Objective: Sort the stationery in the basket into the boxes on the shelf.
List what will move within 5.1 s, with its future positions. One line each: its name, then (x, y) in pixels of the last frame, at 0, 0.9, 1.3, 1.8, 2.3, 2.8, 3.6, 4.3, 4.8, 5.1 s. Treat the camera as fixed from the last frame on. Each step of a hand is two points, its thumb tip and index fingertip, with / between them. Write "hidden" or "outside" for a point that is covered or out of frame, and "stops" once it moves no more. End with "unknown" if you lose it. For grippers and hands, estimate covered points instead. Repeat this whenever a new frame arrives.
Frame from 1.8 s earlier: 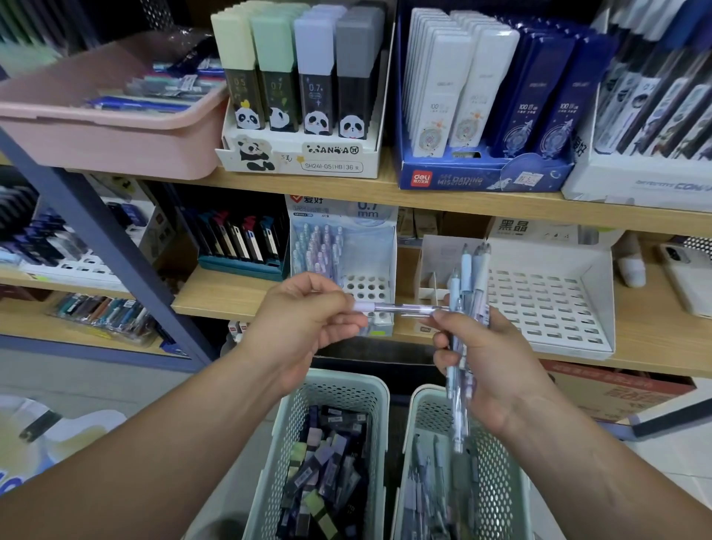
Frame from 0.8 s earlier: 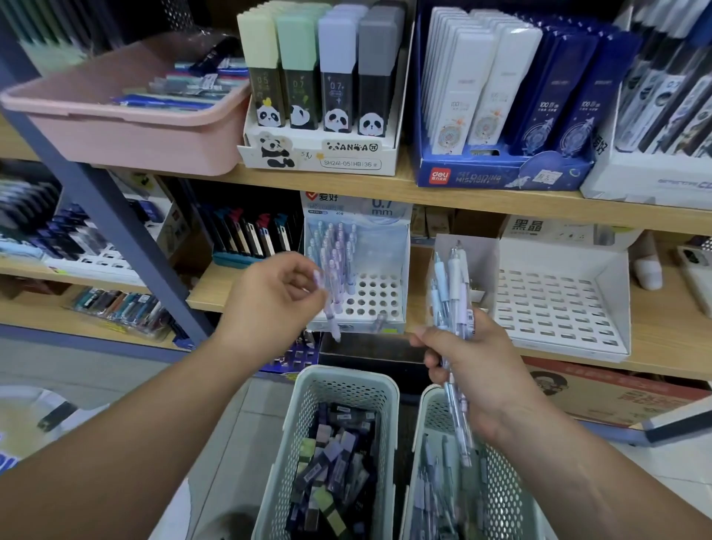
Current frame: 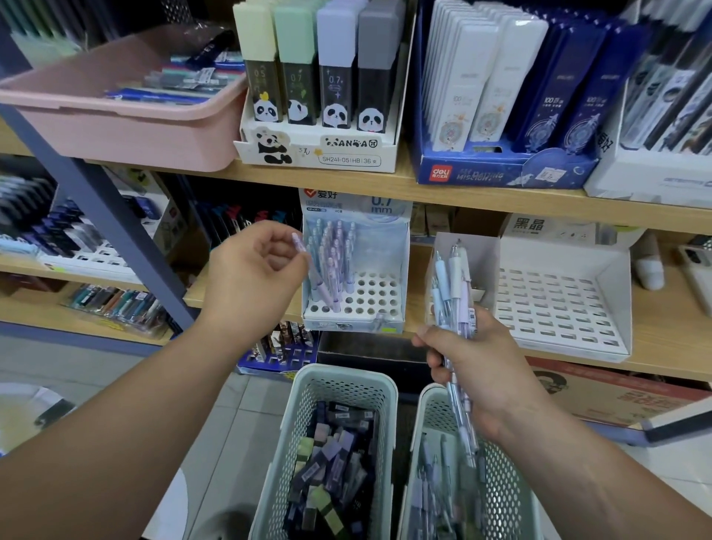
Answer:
bunch of pastel mechanical pencils: (457, 334) (483, 334) (491, 332) (471, 328) (459, 340) (444, 339) (463, 340) (430, 313) (439, 322) (442, 322)
lilac mechanical pencil: (315, 273) (356, 260) (360, 255) (357, 250) hidden hidden hidden hidden hidden hidden
light blue mechanical pencil: hidden hidden hidden hidden (444, 336) (410, 344) (387, 313) (351, 392) (291, 281) (297, 280)
left hand: (306, 255)/(303, 244) (355, 239)/(357, 229) (361, 239)/(359, 229) (359, 236)/(354, 228) (395, 257)/(388, 266) (388, 297)/(392, 302) (341, 286)/(341, 283) (385, 382)/(381, 384) (291, 273)/(278, 280) (294, 268)/(282, 281)
right hand: (416, 327)/(428, 310) (444, 335)/(455, 322) (452, 338)/(462, 325) (431, 332)/(440, 320) (419, 341)/(426, 323) (404, 341)/(408, 318) (429, 324)/(439, 311) (393, 336)/(398, 302) (401, 314)/(416, 310) (404, 318)/(421, 312)

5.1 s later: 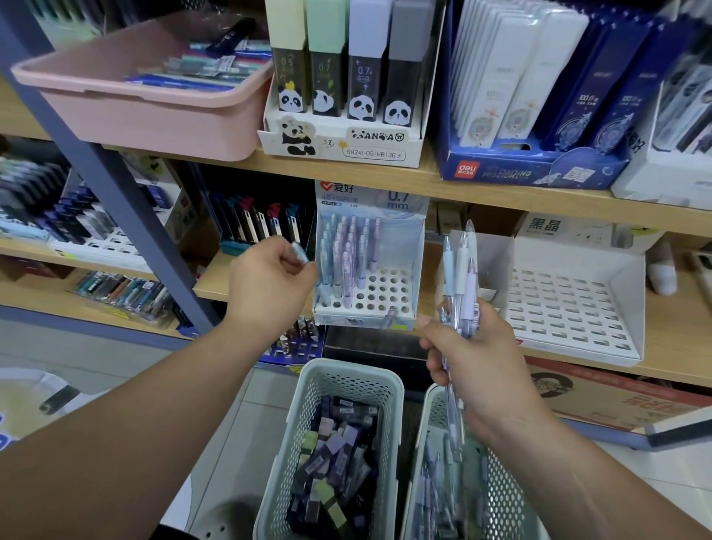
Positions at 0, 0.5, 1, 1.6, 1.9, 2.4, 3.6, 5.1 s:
bunch of pastel mechanical pencils: (458, 321) (461, 320) (457, 328) (436, 343) (438, 341) (480, 330) (463, 314) (518, 330)
light blue mechanical pencil: hidden hidden (448, 312) (418, 327) (405, 316) (413, 292) (414, 346) (383, 243)
left hand: (308, 261)/(296, 274) (317, 270)/(307, 280) (329, 266)/(305, 250) (412, 289)/(405, 296) (383, 271)/(376, 280) (370, 298)/(355, 291) (420, 341)/(424, 333) (378, 230)/(374, 232)
right hand: (419, 315)/(437, 310) (423, 316)/(435, 312) (416, 327)/(426, 320) (393, 346)/(398, 333) (396, 336)/(401, 324) (442, 299)/(455, 299) (418, 322)/(433, 307) (475, 324)/(489, 322)

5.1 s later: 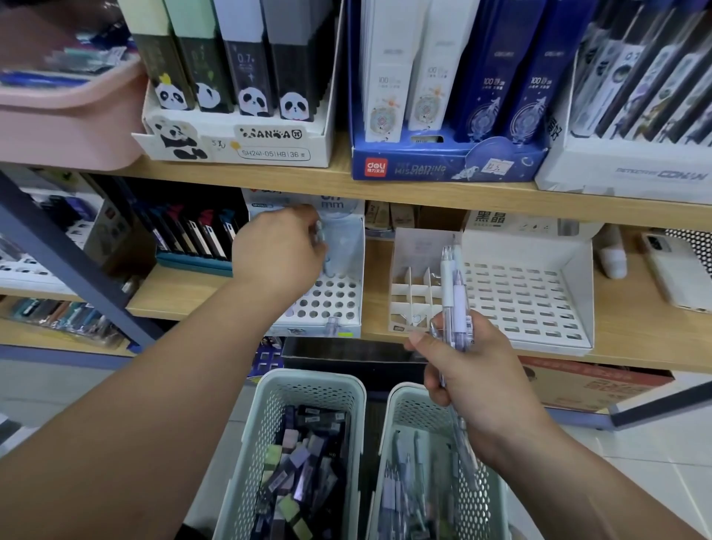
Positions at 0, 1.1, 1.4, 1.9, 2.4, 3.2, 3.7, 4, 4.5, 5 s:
bunch of pastel mechanical pencils: (457, 334) (433, 337) (432, 337) (434, 323) (453, 322) (442, 327) (445, 325) (445, 327) (443, 329) (409, 337)
periwinkle blue mechanical pencil: hidden hidden (397, 406) (379, 393) (376, 322) (285, 272) (288, 274) (289, 273) (292, 278) hidden
periwinkle blue mechanical pencil: hidden hidden (434, 313) (428, 300) (447, 313) (432, 318) (435, 317) (434, 318) (431, 320) (392, 326)
left hand: (313, 233)/(311, 235) (365, 293)/(365, 305) (386, 394)/(386, 404) (375, 411)/(382, 401) (340, 340)/(343, 315) (283, 242)/(276, 233) (282, 247)/(277, 236) (283, 244)/(276, 233) (291, 259)/(285, 252) (342, 267)/(345, 274)
right hand: (414, 330)/(428, 327) (383, 326)/(401, 319) (394, 312)/(403, 314) (396, 315)/(394, 315) (419, 303)/(413, 309) (408, 318)/(410, 324) (411, 319)/(412, 325) (410, 320)/(412, 324) (408, 322)/(412, 329) (369, 343)/(375, 345)

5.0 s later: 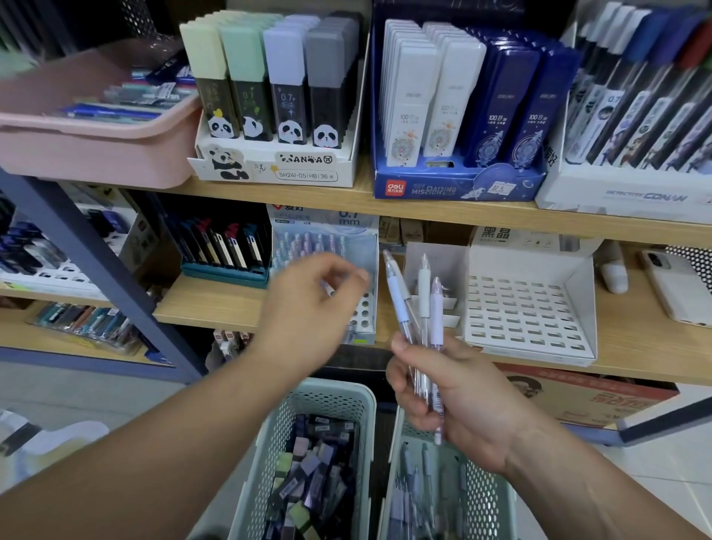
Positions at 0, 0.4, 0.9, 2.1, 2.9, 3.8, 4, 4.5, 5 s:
bunch of pastel mechanical pencils: (423, 340) (419, 349) (448, 330) (446, 333) (439, 336) (430, 339) (414, 339) (410, 331) (413, 333)
periwinkle blue mechanical pencil: (407, 330) (385, 339) (367, 313) (309, 289) (312, 297) hidden hidden hidden hidden
white mechanical pencil: hidden (397, 324) (434, 308) (430, 311) (417, 314) (345, 361) (341, 377) (294, 372) (278, 288)
white mechanical pencil: (424, 323) (423, 330) (450, 317) (450, 319) (443, 323) hidden hidden hidden hidden
lilac mechanical pencil: hidden hidden hidden hidden hidden (430, 348) (414, 347) stops
left hand: (362, 275)/(363, 282) (382, 316)/(375, 342) (352, 297)/(330, 280) (309, 273)/(308, 251) (314, 297)/(308, 268) (339, 368)/(345, 351) (337, 384)/(353, 366) (314, 335)/(321, 322) (275, 275)/(262, 281)
right hand: (387, 344)/(391, 347) (383, 346)/(375, 354) (410, 329)/(415, 333) (411, 327)/(420, 337) (405, 329)/(398, 340) (392, 340)/(384, 347) (376, 344)/(370, 350) (376, 332)/(366, 336) (380, 333)/(370, 340)

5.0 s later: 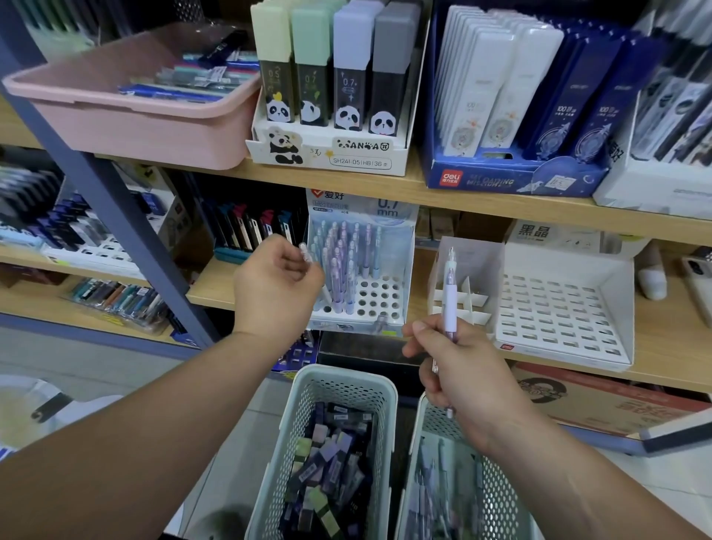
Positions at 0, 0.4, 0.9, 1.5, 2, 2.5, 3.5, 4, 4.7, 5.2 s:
bunch of pastel mechanical pencils: (451, 326) (457, 326) (460, 327) (450, 330) (425, 352) hidden hidden hidden hidden hidden
white mechanical pencil: (317, 275) (320, 284) (320, 278) (323, 289) hidden hidden hidden hidden hidden hidden
white mechanical pencil: hidden hidden hidden (444, 313) (413, 332) (396, 305) (395, 241) (392, 246) (389, 245) hidden
lilac mechanical pencil: (451, 337) (457, 337) (460, 338) (451, 343) (430, 357) (481, 330) (503, 346) (507, 345) (510, 346) (490, 342)
left hand: (314, 262)/(303, 267) (318, 274)/(314, 278) (316, 262)/(311, 269) (327, 278)/(320, 292) (404, 291)/(407, 316) (360, 291)/(358, 283) (394, 233)/(394, 231) (389, 236)/(390, 236) (390, 240)/(384, 225) (414, 249)/(417, 249)
right hand: (416, 325)/(406, 331) (423, 321)/(413, 328) (426, 322)/(416, 329) (414, 330)/(405, 340) (382, 365)/(373, 374) (431, 318)/(429, 313) (457, 323)/(461, 333) (463, 327)/(467, 339) (464, 328)/(468, 340) (456, 342)/(444, 335)

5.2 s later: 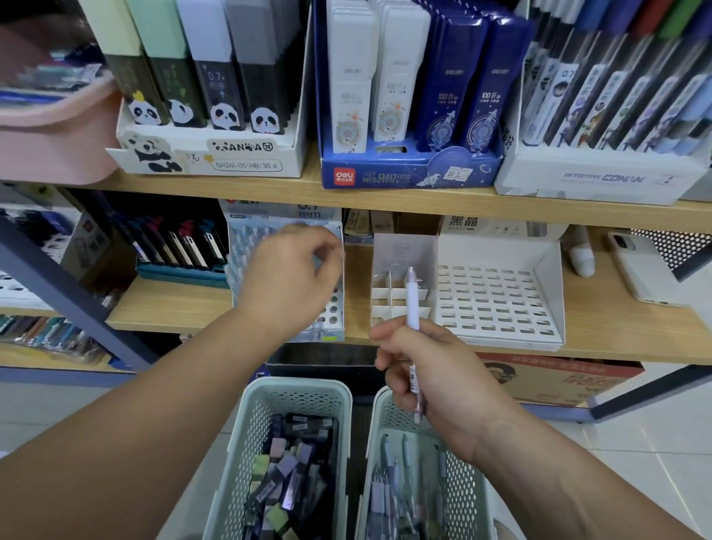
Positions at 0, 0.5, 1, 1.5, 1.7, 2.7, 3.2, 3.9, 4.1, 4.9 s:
lilac mechanical pencil: (414, 343) (321, 345) (312, 314) (344, 291) (336, 266) (294, 256) (296, 260) hidden hidden hidden
left hand: (335, 251)/(340, 251) (304, 307)/(299, 294) (279, 316)/(268, 298) (233, 265)/(226, 232) (234, 271)/(230, 233) (225, 256)/(235, 233) (226, 255)/(234, 234) (223, 260)/(223, 228) (205, 289)/(200, 267) (368, 475)/(347, 464)
right hand: (381, 346)/(368, 340) (315, 341)/(312, 354) (351, 303)/(358, 297) (372, 265)/(395, 257) (362, 238)/(375, 229) (300, 236)/(300, 220) (303, 251)/(297, 234) (311, 265)/(305, 234) (366, 317)/(367, 302) (403, 521)/(434, 499)

